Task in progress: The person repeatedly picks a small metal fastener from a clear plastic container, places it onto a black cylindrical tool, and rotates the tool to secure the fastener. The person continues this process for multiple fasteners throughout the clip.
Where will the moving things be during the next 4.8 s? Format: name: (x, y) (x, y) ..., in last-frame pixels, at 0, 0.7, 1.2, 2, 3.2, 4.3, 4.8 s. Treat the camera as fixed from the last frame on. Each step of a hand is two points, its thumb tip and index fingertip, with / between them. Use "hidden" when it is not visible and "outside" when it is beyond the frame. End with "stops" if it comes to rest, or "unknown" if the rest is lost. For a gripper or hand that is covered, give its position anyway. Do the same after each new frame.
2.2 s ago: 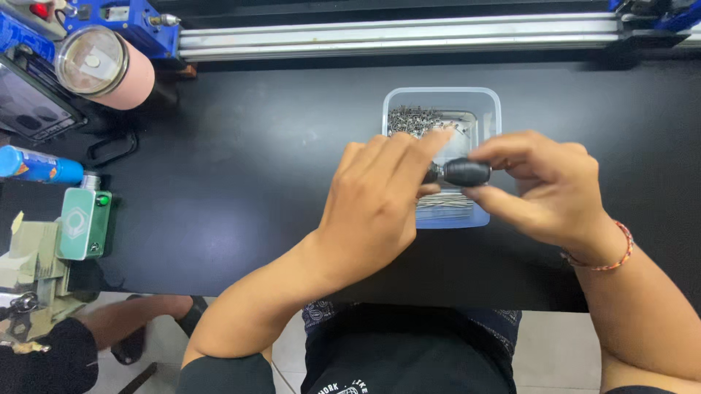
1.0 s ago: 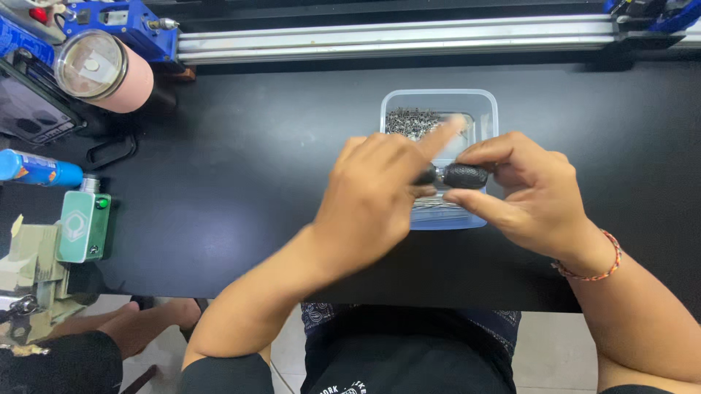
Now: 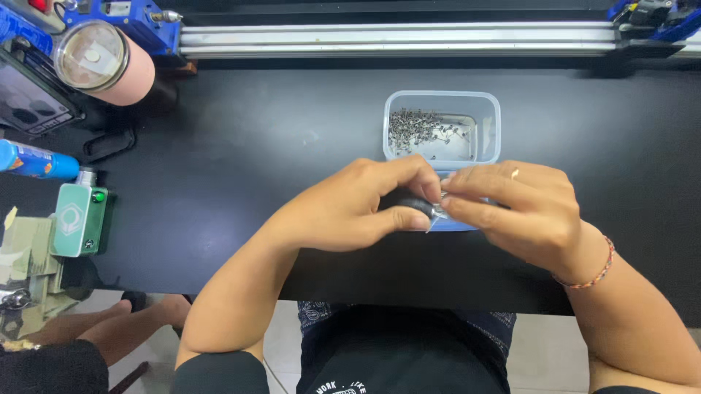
black coiling tool handle with metal rod: (407, 204) (419, 172) (426, 173) (411, 166) (405, 164) (412, 181) (419, 177)
black oval coiling tool cap: hidden (513, 173) (455, 173) (463, 170) (462, 172) (515, 167) hidden
left hand: (423, 221)/(432, 202) (420, 182)/(429, 163) (419, 176)/(434, 154) (402, 169)/(449, 154) (411, 166)/(441, 156) (435, 203)/(441, 119) (434, 190)/(443, 133)
right hand: (452, 199)/(450, 207) (485, 179)/(481, 147) (459, 197)/(461, 177) (480, 140)/(475, 217) (463, 209)/(474, 159) (489, 179)/(524, 159) (461, 177)/(450, 177)

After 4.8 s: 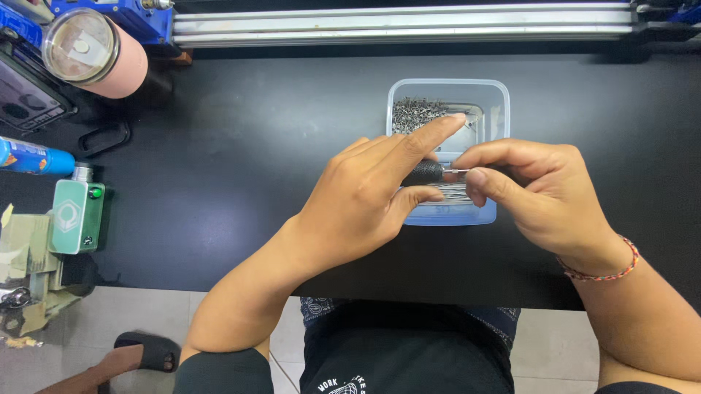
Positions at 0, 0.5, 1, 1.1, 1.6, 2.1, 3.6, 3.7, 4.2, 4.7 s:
black coiling tool handle with metal rod: (424, 173) (397, 133) (401, 146) (402, 147) (400, 167) (425, 200) (424, 167) (427, 168) (434, 167) (435, 166)
left hand: (440, 186)/(450, 127) (391, 141)/(414, 97) (404, 160)/(423, 109) (407, 163)/(424, 110) (414, 183)/(432, 151) (446, 219)/(450, 199) (429, 174)/(434, 148) (427, 173)/(437, 151) (413, 162)/(449, 111) (419, 165)/(451, 108)
right hand: (469, 172)/(456, 172) (470, 197)/(467, 209) (450, 192)/(472, 197) (466, 201)/(466, 207) (473, 200)/(475, 198) (473, 175)/(470, 188) (475, 185)/(461, 151) (478, 162)/(457, 171) (469, 176)/(471, 151) (471, 176)/(473, 154)

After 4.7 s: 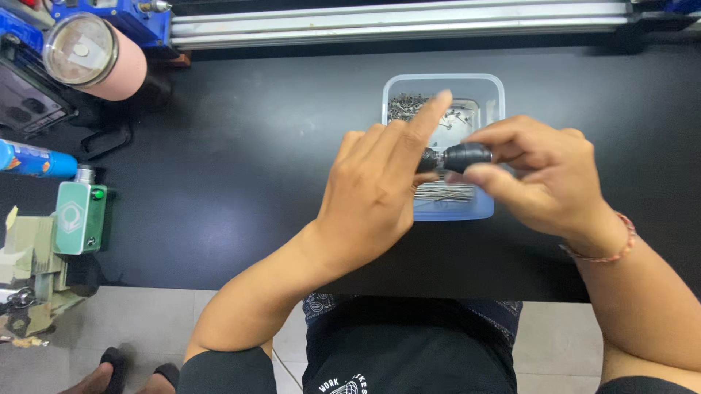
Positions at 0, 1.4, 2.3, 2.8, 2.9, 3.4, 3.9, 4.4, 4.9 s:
black coiling tool handle with metal rod: (427, 160) (406, 165) (390, 136) (408, 202) (413, 199) (425, 177) (418, 163) (419, 163) (408, 160)
black oval coiling tool cap: (468, 158) (497, 160) hidden hidden hidden (515, 166) (471, 159) (454, 159) (463, 163)
left hand: (412, 160)/(441, 102) (429, 183)/(437, 93) (394, 152)/(411, 110) (430, 228)/(436, 199) (431, 224)/(437, 197) (434, 194)/(448, 167) (412, 164)/(425, 151) (422, 174)/(432, 147) (402, 157)/(450, 140)
right hand: (464, 169)/(466, 148) (476, 177)/(498, 147) (451, 188)/(461, 188) (454, 191)/(447, 194) (459, 173)/(454, 187) (464, 158)/(471, 133) (480, 171)/(483, 147) (476, 179)/(454, 185) (489, 141)/(454, 167)

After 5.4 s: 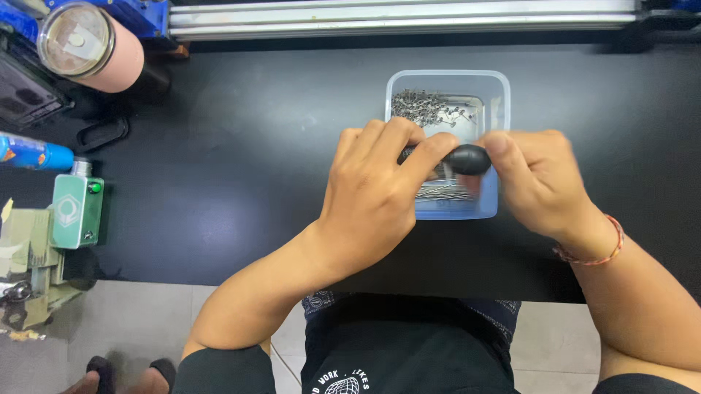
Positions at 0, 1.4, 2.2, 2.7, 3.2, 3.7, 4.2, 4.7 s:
black coiling tool handle with metal rod: (410, 155) (435, 158) (396, 144) (418, 186) (417, 160) (420, 159) (427, 161) (435, 163)
black oval coiling tool cap: (468, 160) (479, 159) hidden hidden (496, 166) (453, 157) (466, 158) (472, 159)
left hand: (399, 156)/(450, 141) (413, 155)/(460, 104) (413, 163)/(424, 115) (439, 203)/(444, 184) (420, 167)/(428, 150) (417, 170)/(430, 144) (436, 166)/(434, 148) (426, 159)/(448, 112)
right hand: (494, 135)/(472, 191) (466, 179)/(481, 142) (461, 175)/(458, 165) (460, 160)/(453, 176) (503, 183)/(479, 169) (463, 176)/(459, 150) (481, 156)/(457, 178) (470, 175)/(475, 145)

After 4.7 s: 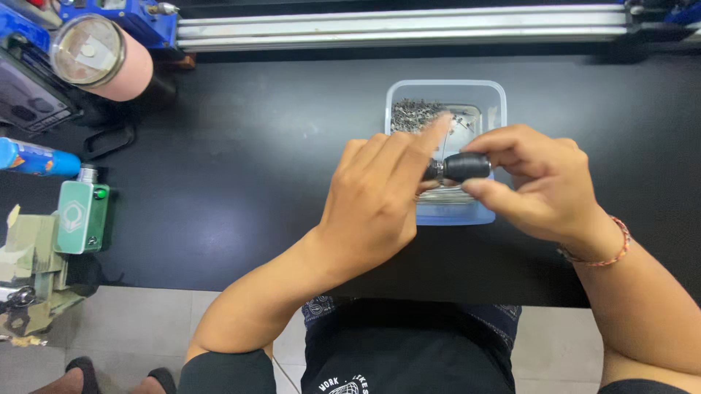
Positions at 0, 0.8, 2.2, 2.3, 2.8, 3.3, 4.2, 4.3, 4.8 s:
black coiling tool handle with metal rod: (430, 170) (407, 166) (387, 125) (389, 128) (409, 199) (419, 194) (420, 167) (421, 170) (413, 161)
black oval coiling tool cap: (467, 166) (465, 170) hidden hidden hidden hidden (451, 163) (448, 164) (468, 164)
left hand: (423, 167)/(443, 121) (398, 170)/(451, 153) (383, 133)/(403, 80) (387, 139)/(404, 86) (429, 214)/(436, 198) (437, 210)/(454, 192) (410, 174)/(426, 153) (416, 176)/(427, 154) (414, 153)/(450, 143)
right hand: (465, 182)/(470, 153) (483, 145)/(468, 209) (439, 204)/(462, 203) (463, 200)/(462, 206) (455, 192)/(453, 195) (460, 183)/(457, 185) (464, 174)/(460, 153) (472, 166)/(448, 176) (485, 132)/(465, 220)

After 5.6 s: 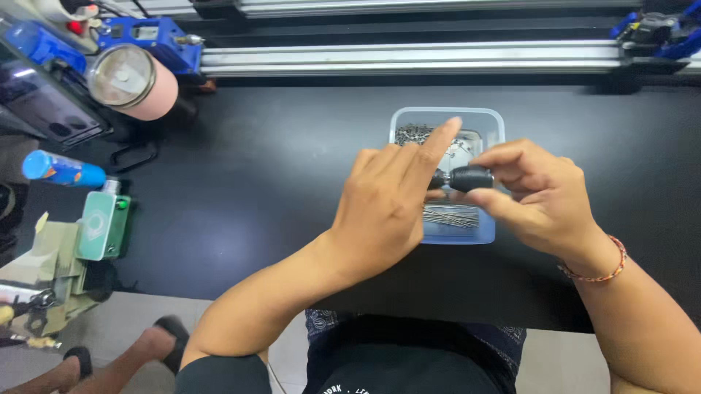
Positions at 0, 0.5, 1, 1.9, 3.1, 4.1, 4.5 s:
black coiling tool handle with metal rod: (437, 178) (435, 191) (415, 181) (401, 153) (422, 213) (420, 181) (423, 186)
black oval coiling tool cap: (471, 178) (468, 190) (466, 189) hidden hidden (473, 180) (455, 183)
left hand: (424, 177)/(450, 126) (429, 188)/(449, 164) (423, 184)/(447, 175) (396, 158)/(418, 125) (438, 230)/(452, 211) (417, 186)/(429, 167) (419, 192)/(434, 173)
right hand: (471, 193)/(478, 164) (464, 205)/(470, 177) (451, 206)/(463, 175) (454, 216)/(456, 224) (470, 193)/(455, 204) (479, 193)/(482, 179) (477, 189)/(464, 178)

